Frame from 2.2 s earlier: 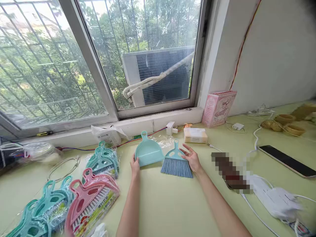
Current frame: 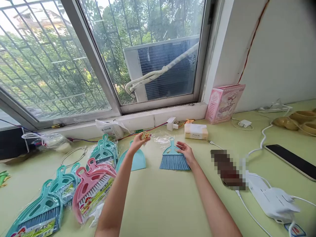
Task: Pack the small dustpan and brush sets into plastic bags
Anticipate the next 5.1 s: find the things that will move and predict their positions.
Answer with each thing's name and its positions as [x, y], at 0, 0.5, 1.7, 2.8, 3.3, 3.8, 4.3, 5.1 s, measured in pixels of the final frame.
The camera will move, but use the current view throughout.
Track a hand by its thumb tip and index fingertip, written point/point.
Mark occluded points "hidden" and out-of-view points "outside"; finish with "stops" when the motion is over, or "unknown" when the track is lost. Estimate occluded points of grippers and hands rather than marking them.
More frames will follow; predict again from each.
teal hand brush with blue bristles: [174, 157] [173, 159] [170, 151] [169, 147] [170, 146] [170, 145] [171, 144] [173, 144]
colorful printed label card: [146, 136] [152, 168] [169, 152] [169, 150] [169, 150] [168, 151] [169, 151] [171, 149]
left hand: [150, 139]/[148, 138] [165, 157]/[165, 155] [161, 152]/[160, 154] [161, 151]/[159, 153] [162, 153]/[157, 146] [162, 153]/[156, 145] [159, 150]/[159, 147] [128, 156]/[126, 151]
right hand: [177, 150]/[178, 143] [176, 152]/[176, 151] [178, 144]/[172, 143] [173, 151]/[172, 144] [174, 151]/[174, 143] [173, 152]/[174, 143] [174, 151]/[176, 142] [176, 149]/[177, 142]

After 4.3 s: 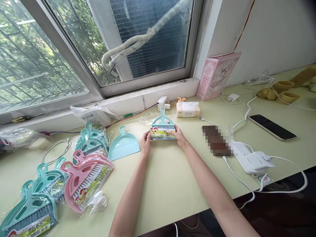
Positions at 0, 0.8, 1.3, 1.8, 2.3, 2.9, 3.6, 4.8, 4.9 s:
teal dustpan: [124, 145] [127, 144] [136, 140] [132, 133] [150, 134] [151, 134] [153, 135] [158, 136] [158, 136]
teal hand brush with blue bristles: [163, 126] [165, 125] [161, 127] [164, 126] [152, 136] [152, 137] [154, 137] [159, 138] [159, 137]
colorful printed label card: [162, 134] [164, 131] [162, 134] [165, 130] [155, 142] [154, 142] [156, 141] [159, 142] [159, 142]
left hand: [151, 133]/[151, 130] [118, 143]/[116, 139] [121, 138]/[123, 135] [125, 138]/[122, 136] [143, 136]/[142, 130] [149, 140]/[144, 130] [149, 141]/[144, 130] [151, 141]/[149, 129] [151, 141]/[149, 129]
right hand: [167, 132]/[168, 123] [168, 130]/[169, 123] [166, 132]/[166, 124] [168, 130]/[168, 122] [159, 139]/[158, 128] [161, 135]/[158, 126] [162, 131]/[162, 125] [163, 131]/[164, 133] [163, 131]/[164, 133]

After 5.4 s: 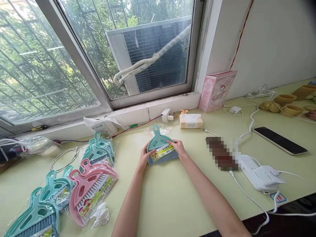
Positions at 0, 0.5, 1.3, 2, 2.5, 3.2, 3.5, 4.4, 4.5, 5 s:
teal dustpan: [161, 146] [167, 152] [166, 152] [164, 149] [165, 149] [165, 150] [163, 148] [162, 147] stops
teal hand brush with blue bristles: [162, 147] [167, 153] [166, 153] [165, 149] [165, 150] [165, 151] [164, 150] [163, 148] stops
left hand: [156, 150]/[153, 140] [160, 153]/[159, 143] [160, 152]/[159, 143] [158, 151]/[156, 141] [158, 151]/[157, 141] [158, 152]/[157, 141] [158, 151]/[156, 140] [154, 148]/[153, 140] stops

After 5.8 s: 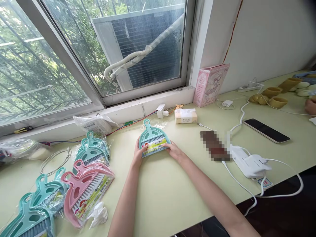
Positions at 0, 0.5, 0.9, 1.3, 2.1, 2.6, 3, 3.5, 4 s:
teal dustpan: [153, 140] [155, 139] [155, 139] [157, 137] [172, 130] [169, 135] [164, 141] [162, 147] [162, 146]
teal hand brush with blue bristles: [154, 141] [155, 141] [155, 141] [158, 138] [173, 131] [169, 136] [165, 142] [163, 148] [162, 147]
colorful printed label card: [155, 146] [156, 148] [156, 148] [160, 144] [174, 138] [172, 140] [168, 146] [167, 152] [166, 151]
clear plastic bag: [157, 125] [157, 125] [157, 125] [157, 125] [157, 125] [143, 143] [127, 148] [134, 142] [142, 137]
left hand: [148, 144]/[142, 135] [150, 145]/[144, 136] [151, 145]/[144, 136] [145, 140]/[144, 136] [142, 145]/[142, 143] [151, 147]/[150, 141] [140, 147]/[143, 142] [140, 147]/[145, 142] [146, 146]/[152, 142]
right hand: [161, 145]/[161, 140] [156, 146]/[157, 143] [156, 145]/[157, 143] [160, 143]/[162, 139] [173, 137]/[176, 132] [171, 139]/[173, 135] [167, 144]/[168, 139] [167, 149]/[166, 144] [165, 149]/[165, 144]

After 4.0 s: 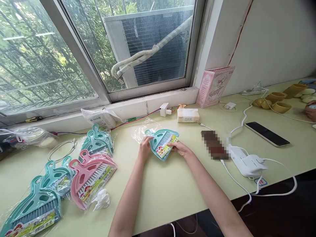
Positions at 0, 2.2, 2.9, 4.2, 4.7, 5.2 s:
teal dustpan: [163, 142] [160, 136] [163, 134] stops
teal hand brush with blue bristles: [163, 143] [161, 137] [164, 136] stops
colorful printed label card: [167, 147] [163, 144] [166, 142] stops
clear plastic bag: [145, 132] [157, 132] [163, 135] stops
right hand: [166, 145]/[166, 140] [162, 143]/[163, 139] [165, 140]/[166, 137] [167, 137]/[168, 134] stops

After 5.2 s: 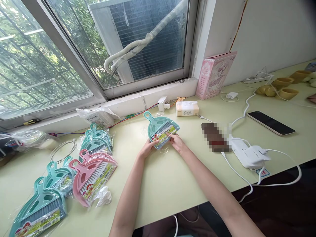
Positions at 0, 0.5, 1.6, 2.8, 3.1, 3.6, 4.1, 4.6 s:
teal dustpan: [161, 130] [162, 129] [161, 130] [161, 131] [159, 130] [150, 129] [153, 131] [154, 131]
teal hand brush with blue bristles: [161, 131] [162, 131] [161, 131] [161, 132] [160, 131] [151, 130] [154, 132] [154, 133]
colorful printed label card: [164, 136] [165, 136] [164, 137] [163, 138] [162, 136] [154, 134] [155, 137] [155, 137]
clear plastic bag: [161, 133] [162, 132] [161, 133] [161, 134] [160, 133] [151, 133] [153, 136] [153, 135]
left hand: [160, 141]/[159, 136] [160, 140]/[158, 136] [160, 140]/[159, 136] [160, 141]/[158, 136] [158, 140]/[157, 135] [147, 138]/[147, 133] [147, 140]/[150, 136] [147, 140]/[150, 136]
right hand: [166, 133]/[166, 130] [167, 132]/[167, 130] [169, 130]/[168, 130] [170, 129]/[167, 130] [170, 129]/[165, 129] [172, 131]/[169, 123] [167, 135]/[165, 130] [166, 134]/[164, 132]

